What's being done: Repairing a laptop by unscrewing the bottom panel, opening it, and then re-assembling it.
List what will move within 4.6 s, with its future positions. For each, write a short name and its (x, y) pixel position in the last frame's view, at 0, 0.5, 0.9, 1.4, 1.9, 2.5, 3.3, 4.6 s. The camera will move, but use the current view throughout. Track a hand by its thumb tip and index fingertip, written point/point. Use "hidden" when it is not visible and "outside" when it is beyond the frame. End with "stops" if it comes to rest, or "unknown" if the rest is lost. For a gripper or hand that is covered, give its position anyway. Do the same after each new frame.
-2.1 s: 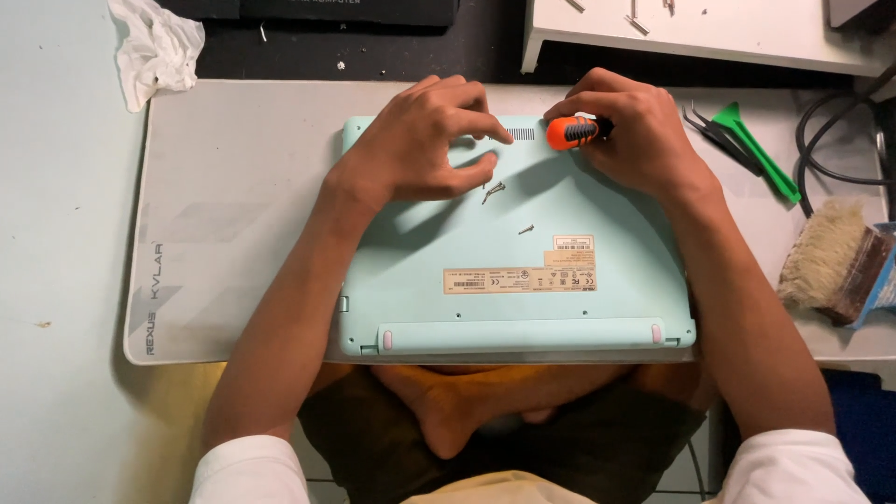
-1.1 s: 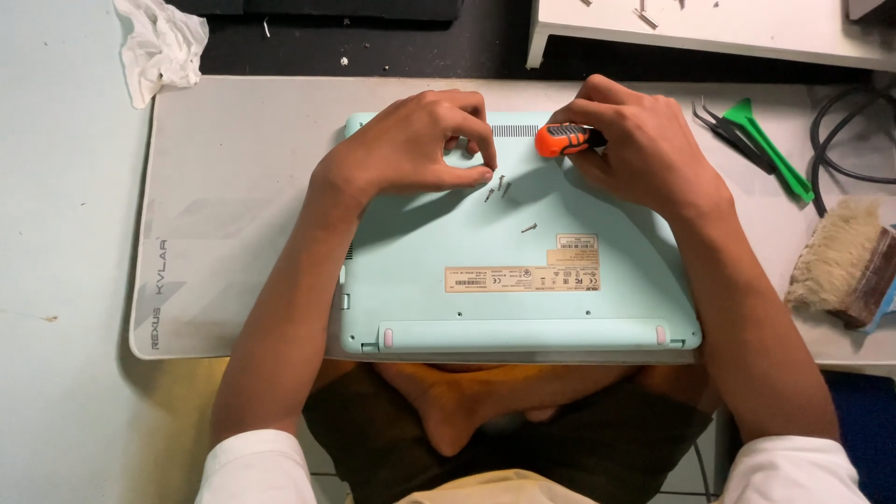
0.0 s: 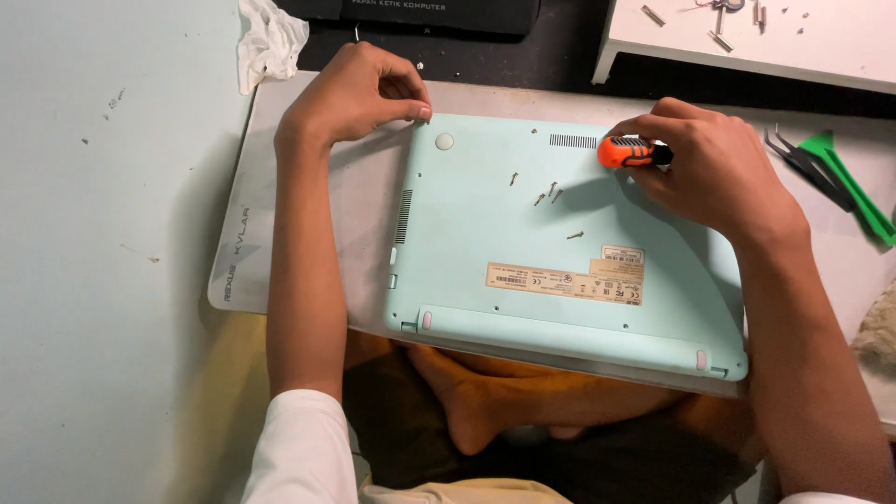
orange and black screwdriver: (634, 153) (635, 154) (635, 155) (615, 180) (580, 200) (591, 171) (595, 164) (642, 124)
small metal screw: (512, 178) (512, 178) (512, 178) (518, 179) (505, 178) (458, 155) (423, 171) (414, 173)
small metal screw: (539, 199) (539, 199) (539, 199) (539, 199) (539, 199) (539, 199) (539, 199) (507, 207)
left hand: (423, 113)/(426, 116) (426, 131)/(425, 128) (424, 137)/(422, 134) (511, 187)/(514, 187) (499, 175)/(507, 161) (459, 162)/(462, 160) (423, 172)/(423, 172) (500, 214)/(499, 215)
right hand: (629, 165)/(621, 142) (630, 166)/(618, 142) (632, 167)/(620, 139) (630, 188)/(579, 162) (598, 201)/(558, 188) (594, 187)/(580, 159) (606, 175)/(596, 150) (645, 126)/(635, 109)

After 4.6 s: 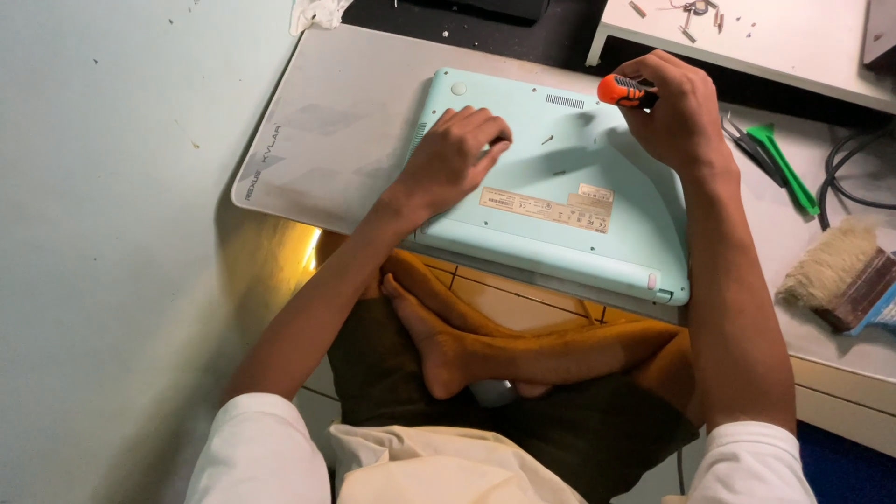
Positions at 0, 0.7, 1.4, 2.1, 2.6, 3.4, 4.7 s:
orange and black screwdriver: (626, 92) (627, 103) (500, 251) (572, 222) (599, 184) (582, 186) (673, 325)
small metal screw: (508, 141) (396, 210) (393, 213) (393, 214) hidden hidden (407, 219)
small metal screw: hidden (595, 99) (488, 219) stops
small metal screw: (559, 172) (559, 172) (559, 172) (559, 172) (570, 173) (583, 207) (683, 283)
small metal screw: (547, 139) (547, 139) (547, 139) (547, 139) (547, 139) (559, 134) (614, 226)
left hand: (502, 147)/(501, 146) (391, 209)/(397, 210) (385, 211)/(395, 213) (393, 221)/(393, 215) (388, 245)/(396, 215) (547, 134)/(551, 141) (610, 231)/(627, 228)
right hand: (628, 96)/(621, 77) (623, 102)/(606, 92) (514, 226)/(495, 217) (573, 212)/(533, 178) (606, 193)/(578, 168) (599, 190)/(570, 173) (717, 288)/(692, 284)

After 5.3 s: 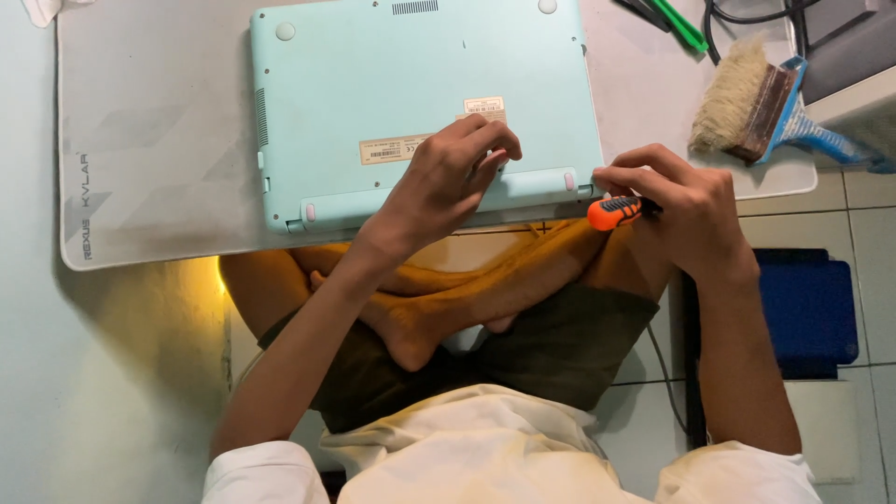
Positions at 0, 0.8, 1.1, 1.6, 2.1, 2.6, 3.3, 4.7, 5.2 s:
orange and black screwdriver: (620, 210) (634, 224) (632, 225) (630, 225) (627, 230) (628, 231) (628, 231) (627, 235) (643, 216)
small metal screw: (504, 157) (510, 152) (506, 151) (483, 153) (506, 170) (501, 165) (498, 156) hidden (501, 158)
left hand: (504, 154)/(513, 156) (506, 153)/(519, 153) (497, 157)/(510, 157) (472, 154)/(482, 143) (493, 169)/(492, 166) (493, 169)/(489, 169) (490, 165)/(488, 161) (487, 206)/(471, 190) unknown
right hand: (617, 184)/(600, 174) (659, 243)/(599, 175) (659, 244)/(599, 175) (658, 244)/(599, 176) (644, 245)/(598, 174) (647, 248)/(599, 175) (645, 247)/(599, 174) (636, 249)/(599, 173) (662, 227)/(635, 132)

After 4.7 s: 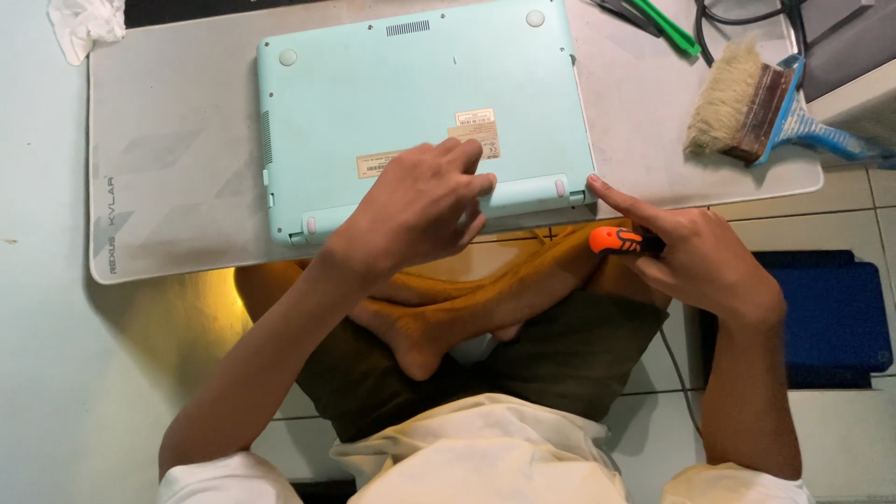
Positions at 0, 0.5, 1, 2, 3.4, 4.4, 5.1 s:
orange and black screwdriver: (624, 241) (638, 221) (746, 122) outside outside outside outside
right hand: (635, 255)/(593, 180) (659, 232)/(624, 139) (706, 126)/(697, 93) outside outside outside outside

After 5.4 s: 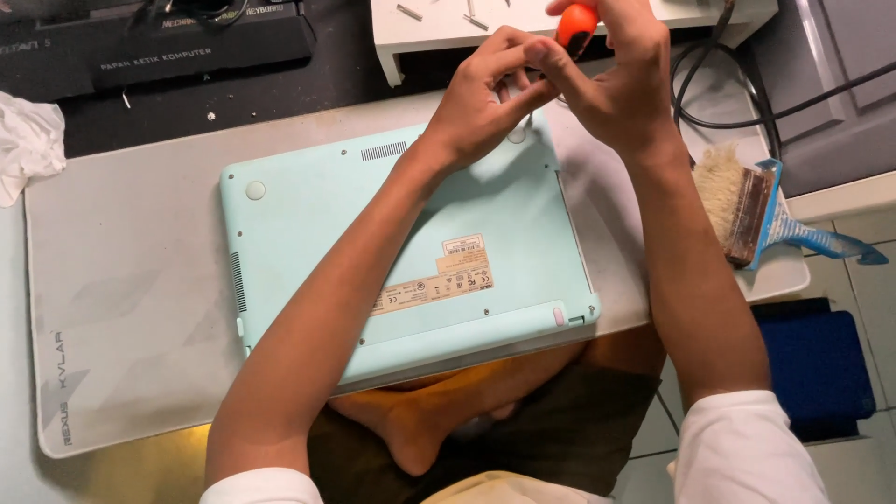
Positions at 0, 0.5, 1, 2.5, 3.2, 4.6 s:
orange and black screwdriver: (568, 45) (543, 49) (551, 52) (571, 64) (552, 53) (579, 73)
left hand: (556, 82)/(561, 72) (538, 68)/(545, 78) (552, 84)/(548, 70) (560, 94)/(554, 69) (534, 71)/(547, 92) (503, 103)/(524, 117)
right hand: (547, 33)/(552, 17) (561, 39)/(551, 8) (562, 47)/(548, 33) (529, 52)/(551, 31) (561, 43)/(562, 24) (553, 88)/(596, 89)

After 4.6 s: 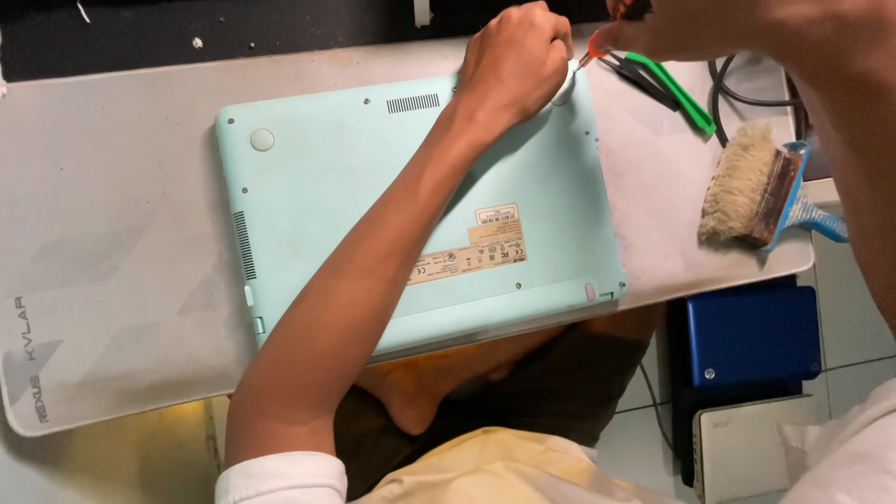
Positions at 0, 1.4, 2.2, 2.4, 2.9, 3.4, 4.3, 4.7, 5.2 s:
orange and black screwdriver: (619, 25) outside (303, 62) (300, 65) (177, 41) (138, 19) (160, 23) (175, 39) (171, 32)
left hand: (540, 52)/(558, 70) (214, 91)/(245, 98) (200, 108)/(224, 105) (200, 109)/(224, 105) (192, 113)/(188, 82) (206, 85)/(181, 63) (203, 91)/(201, 66) (219, 98)/(201, 73) (193, 79)/(193, 71)
right hand: (588, 40)/(633, 45) (597, 52)/(618, 26) (284, 66)/(285, 62) (283, 71)/(283, 66) (149, 63)/(232, 29) (102, 37)/outside (114, 29)/outside (110, 44)/(222, 30) (147, 71)/(157, 10)

